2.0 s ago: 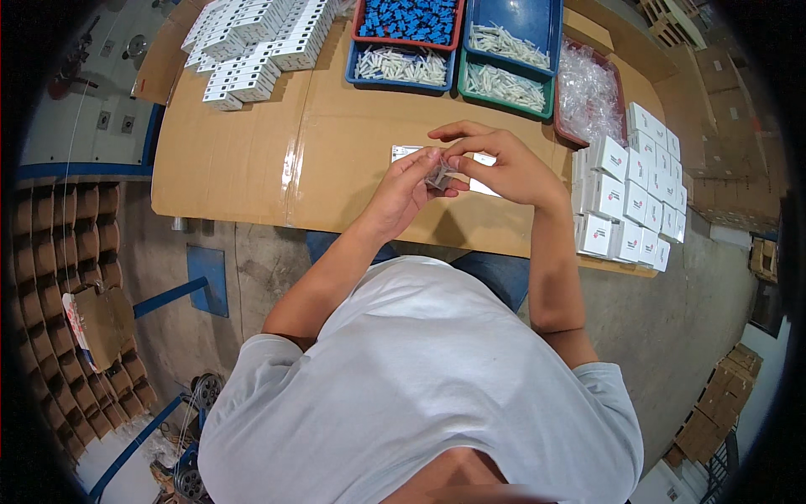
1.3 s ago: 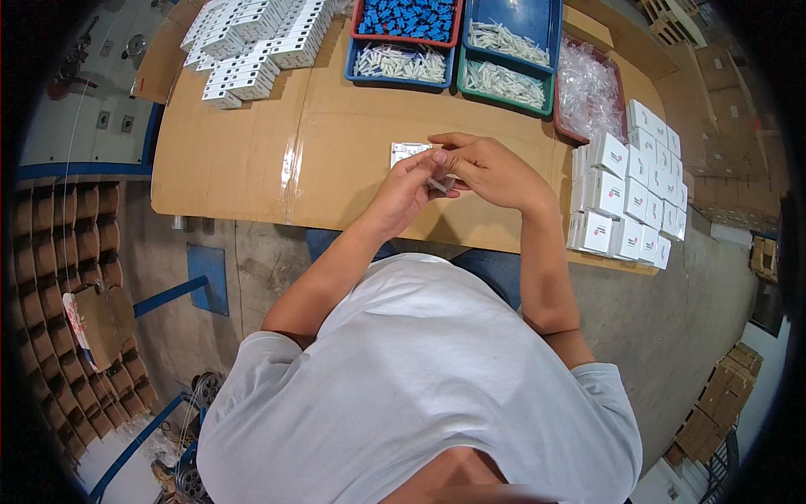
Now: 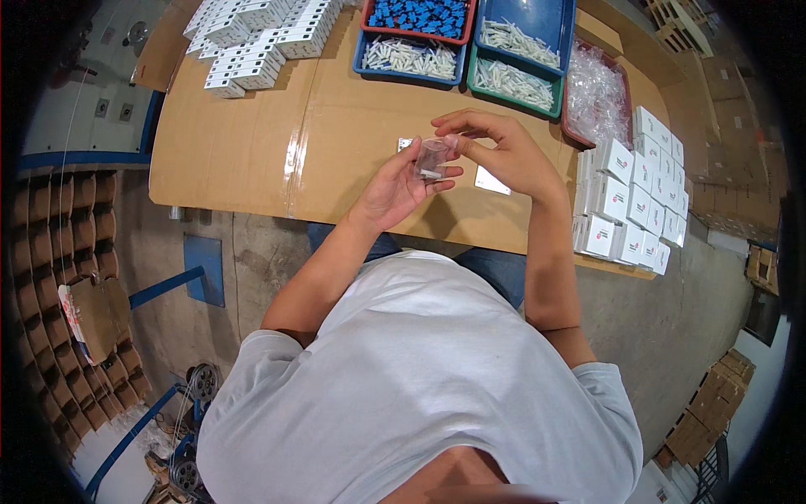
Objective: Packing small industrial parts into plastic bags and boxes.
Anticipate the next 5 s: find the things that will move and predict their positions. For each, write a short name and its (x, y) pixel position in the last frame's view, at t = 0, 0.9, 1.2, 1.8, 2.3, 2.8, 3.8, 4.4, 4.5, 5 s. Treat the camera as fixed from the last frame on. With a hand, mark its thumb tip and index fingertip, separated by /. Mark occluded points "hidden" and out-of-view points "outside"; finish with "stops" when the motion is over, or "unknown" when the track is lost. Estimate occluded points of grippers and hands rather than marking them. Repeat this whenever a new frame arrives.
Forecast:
small clear plastic bag: (432, 160) (398, 187) (399, 187) (399, 189) (400, 187) (399, 186) (399, 187) (400, 187) (400, 186) (401, 180)
white plastic wall plug: (429, 174) (393, 191) stops
left hand: (412, 139)/(446, 143) (383, 170)/(407, 179) (386, 170)/(410, 180) (388, 172)/(411, 182) (389, 171)/(413, 180) (389, 171)/(412, 179) (390, 171)/(413, 179) (389, 170)/(412, 179) (389, 170)/(412, 178) (388, 166)/(411, 171)
right hand: (453, 143)/(441, 133) (416, 73)/(411, 65) (416, 61)/(409, 54) (423, 75)/(412, 69) (429, 76)/(416, 74) (424, 77)/(413, 72) (427, 69)/(416, 58) (432, 71)/(429, 67) (433, 70)/(429, 66) (430, 64)/(428, 60)

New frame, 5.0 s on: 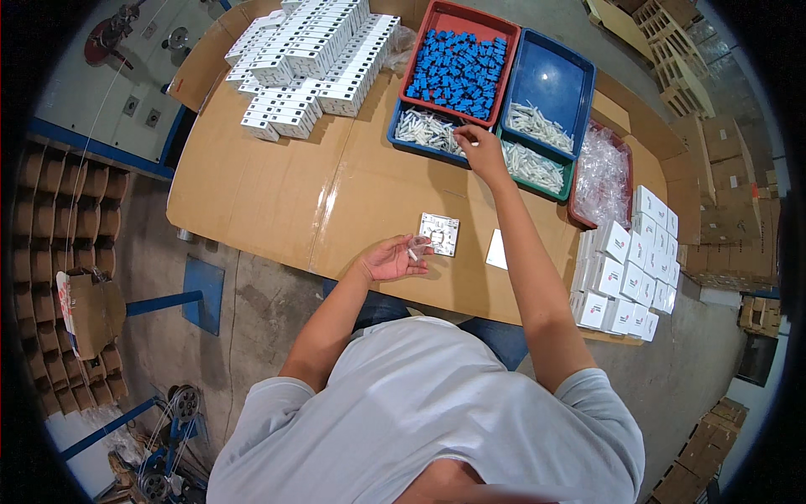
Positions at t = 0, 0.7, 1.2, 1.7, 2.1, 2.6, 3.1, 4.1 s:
small clear plastic bag: (418, 248) (462, 229) (470, 241) (468, 239) (468, 235) (441, 249) (445, 246) (439, 242)
white plastic wall plug: (412, 255) (453, 239) (461, 253) (458, 251) (455, 250) (431, 258) stops
thin white plastic pin: (472, 142) (506, 213) (490, 229) (472, 231) hidden hidden hidden hidden
left hand: (407, 233)/(428, 241) (453, 207)/(478, 220) (465, 220)/(485, 232) (461, 218)/(480, 231) (456, 215)/(478, 228) (430, 228)/(453, 237) (436, 228)/(457, 237) (431, 226)/(451, 235)
right hand: (457, 139)/(455, 134) (512, 213)/(512, 204) (498, 231)/(495, 223) (484, 233)/(471, 227) (483, 218)/(467, 220) (461, 195)/(461, 188) (472, 167)/(470, 162) (511, 168)/(507, 162)

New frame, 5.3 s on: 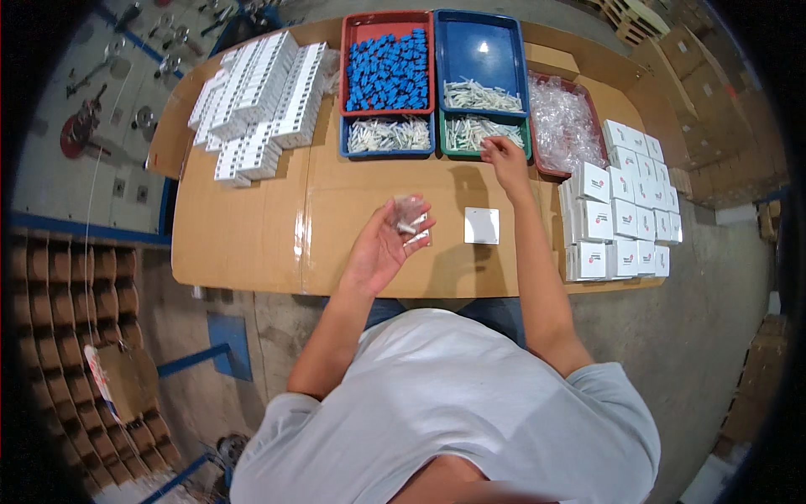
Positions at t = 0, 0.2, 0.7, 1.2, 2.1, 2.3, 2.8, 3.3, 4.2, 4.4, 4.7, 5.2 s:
small clear plastic bag: (408, 215) (417, 201) (421, 210) (421, 217) (422, 212) (429, 206) (422, 198) (434, 202) (401, 206) (376, 229) stops
white plastic wall plug: (405, 228) (419, 216) (417, 224) (419, 226) (419, 221) hidden hidden hidden hidden hidden hidden hidden
white plastic wall plug: (486, 142) (491, 171) (451, 175) (421, 203) hidden hidden hidden hidden hidden hidden hidden hidden
left hand: (387, 201)/(416, 197) (395, 188)/(427, 182) (405, 196)/(436, 192) (409, 195)/(436, 200) (410, 197)/(433, 194) (422, 202)/(434, 196) (446, 214)/(420, 177) (442, 215)/(430, 188) (410, 215)/(402, 196) (386, 228)/(378, 214) (385, 231)/(378, 219) (385, 233)/(376, 221)
right hand: (482, 145)/(481, 143) (496, 172)/(494, 168) (465, 173)/(462, 161) (431, 201)/(430, 193) (434, 205)/(428, 199) (440, 196)/(439, 191) (440, 203)/(437, 199) (444, 197)/(433, 192) (452, 189)/(443, 188) (476, 161)/(474, 155) (510, 121)/(510, 115) (505, 100)/(506, 95)

